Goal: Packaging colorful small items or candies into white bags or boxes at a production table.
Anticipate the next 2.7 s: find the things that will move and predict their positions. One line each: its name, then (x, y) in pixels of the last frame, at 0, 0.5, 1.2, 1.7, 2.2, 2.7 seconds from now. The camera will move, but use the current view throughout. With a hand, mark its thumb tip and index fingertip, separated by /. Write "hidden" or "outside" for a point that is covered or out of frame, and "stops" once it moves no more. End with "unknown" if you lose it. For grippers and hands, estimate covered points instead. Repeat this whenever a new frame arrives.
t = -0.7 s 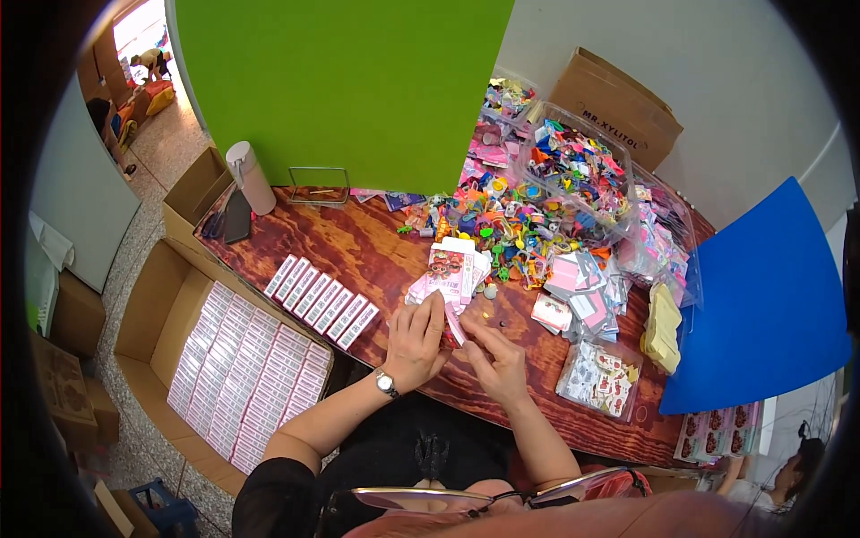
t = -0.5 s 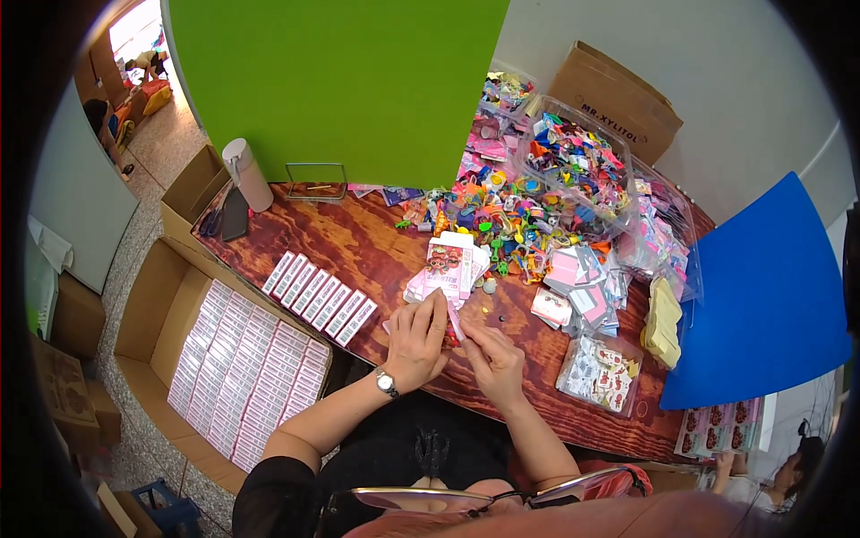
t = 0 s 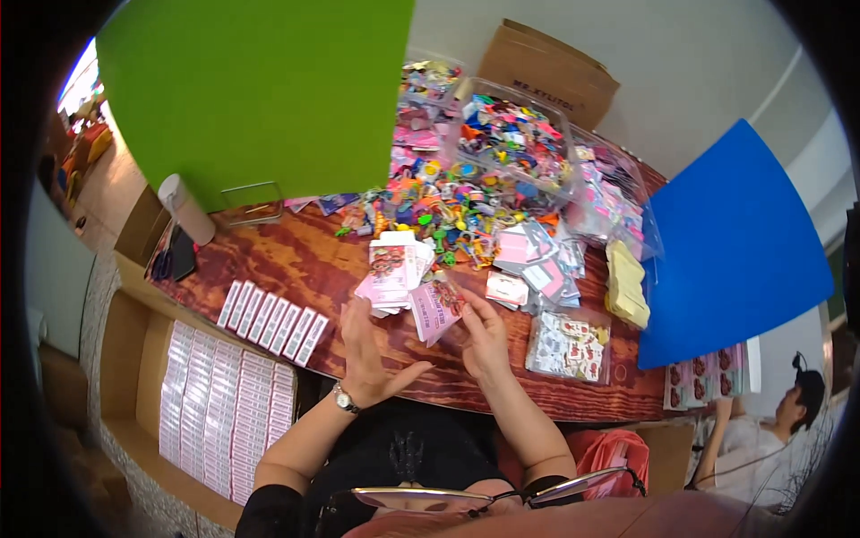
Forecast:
small pink printed carton: (437, 308) (421, 338) (423, 331) (421, 324) (412, 329) (411, 334)
flat pink and silver sachet: (512, 247) (512, 247) (513, 262) (479, 280) (426, 316) (408, 330)
left hand: (428, 361)/(380, 306) (430, 359)/(411, 314) (439, 356)/(413, 321) (432, 346)/(401, 317) stops
right hand: (457, 309)/(452, 295) (504, 290)/(509, 263) (509, 280)/(511, 277) (514, 280)/(516, 269) (477, 309)/(473, 296) (439, 329)/(431, 314)

